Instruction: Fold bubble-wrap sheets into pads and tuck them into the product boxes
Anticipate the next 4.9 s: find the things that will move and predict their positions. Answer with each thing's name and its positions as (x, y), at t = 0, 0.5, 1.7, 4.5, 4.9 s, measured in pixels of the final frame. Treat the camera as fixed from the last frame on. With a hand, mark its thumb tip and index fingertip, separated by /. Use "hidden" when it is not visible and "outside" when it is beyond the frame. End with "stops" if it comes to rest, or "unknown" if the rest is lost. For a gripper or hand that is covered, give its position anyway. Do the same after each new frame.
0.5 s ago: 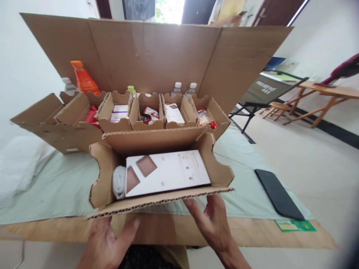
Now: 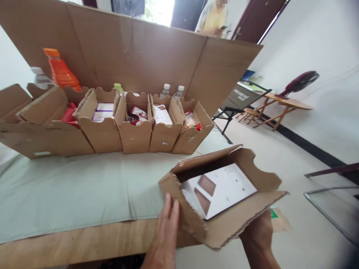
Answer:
cardboard box with white carton: (220, 196) (227, 150) (205, 129) stops
bubble-wrap sheet: hidden hidden hidden (56, 211) (132, 202)
left hand: outside/(175, 201) (233, 220)/(222, 178) (130, 214)/(136, 203) (54, 214)/(72, 207) (97, 226)/(103, 206)

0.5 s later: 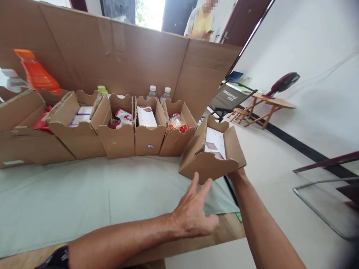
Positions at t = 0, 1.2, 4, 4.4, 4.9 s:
cardboard box with white carton: (213, 151) (191, 131) stops
bubble-wrap sheet: hidden hidden (17, 227) (112, 210) (118, 215)
left hand: (215, 225)/(207, 180) (111, 223)/(118, 210) (11, 231)/(38, 221) (68, 241)/(76, 217) (69, 231)/(72, 232)
right hand: (221, 146)/(219, 140) (193, 144)/(197, 131) unknown

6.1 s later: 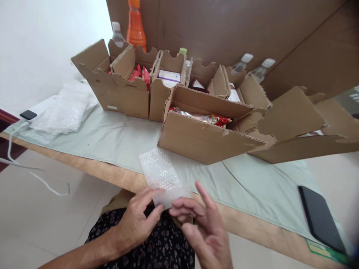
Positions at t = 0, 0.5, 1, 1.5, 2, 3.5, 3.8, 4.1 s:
bubble-wrap sheet: (164, 179) (159, 176) (158, 176) (157, 172) (158, 170) (218, 148) (223, 145) (229, 143)
left hand: (161, 204)/(167, 193) (152, 187)/(149, 163) (151, 186)/(157, 180) (146, 181)/(152, 177) (148, 184)/(151, 173) (166, 175)/(175, 174) (167, 176)/(177, 174) (155, 149)/(148, 126)
right hand: (190, 221)/(195, 185) (176, 197)/(166, 190) (172, 190)/(168, 183) (168, 183)/(163, 176) (168, 176)/(164, 170) (229, 138)/(235, 142) (233, 141)/(229, 144) (267, 159)/(265, 152)

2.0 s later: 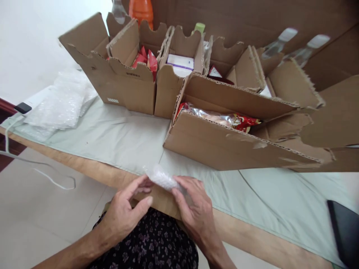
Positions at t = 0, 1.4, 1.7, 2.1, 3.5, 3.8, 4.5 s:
cardboard box with snack bag: (236, 131) (236, 131) (236, 131) (236, 131) (222, 178) (265, 200) outside
bubble-wrap sheet: (162, 178) (235, 155) (244, 152) (252, 151) (248, 208) hidden hidden
left hand: (149, 195)/(153, 181) (170, 182)/(181, 182) (172, 184)/(183, 183) (158, 154)/(150, 127) (166, 181)/(157, 154) (211, 195)/(216, 160) (248, 158)/(251, 148)
right hand: (173, 187)/(168, 180) (251, 144)/(259, 150) (258, 150)/(251, 152) (310, 179)/(304, 167) unknown

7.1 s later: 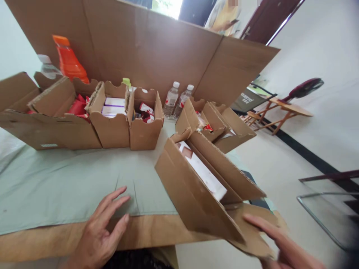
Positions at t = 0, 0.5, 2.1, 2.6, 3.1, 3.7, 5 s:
cardboard box with white carton: (208, 191) (183, 187) (138, 149) stops
bubble-wrap sheet: hidden hidden outside outside outside (151, 210) (90, 216)
left hand: (123, 213)/(130, 197) (134, 202)/(125, 179) outside outside (53, 220)/(57, 225) (106, 221)/(113, 213) (63, 174)/(66, 159)
right hand: (249, 232)/(245, 212) (200, 214)/(203, 190) unknown

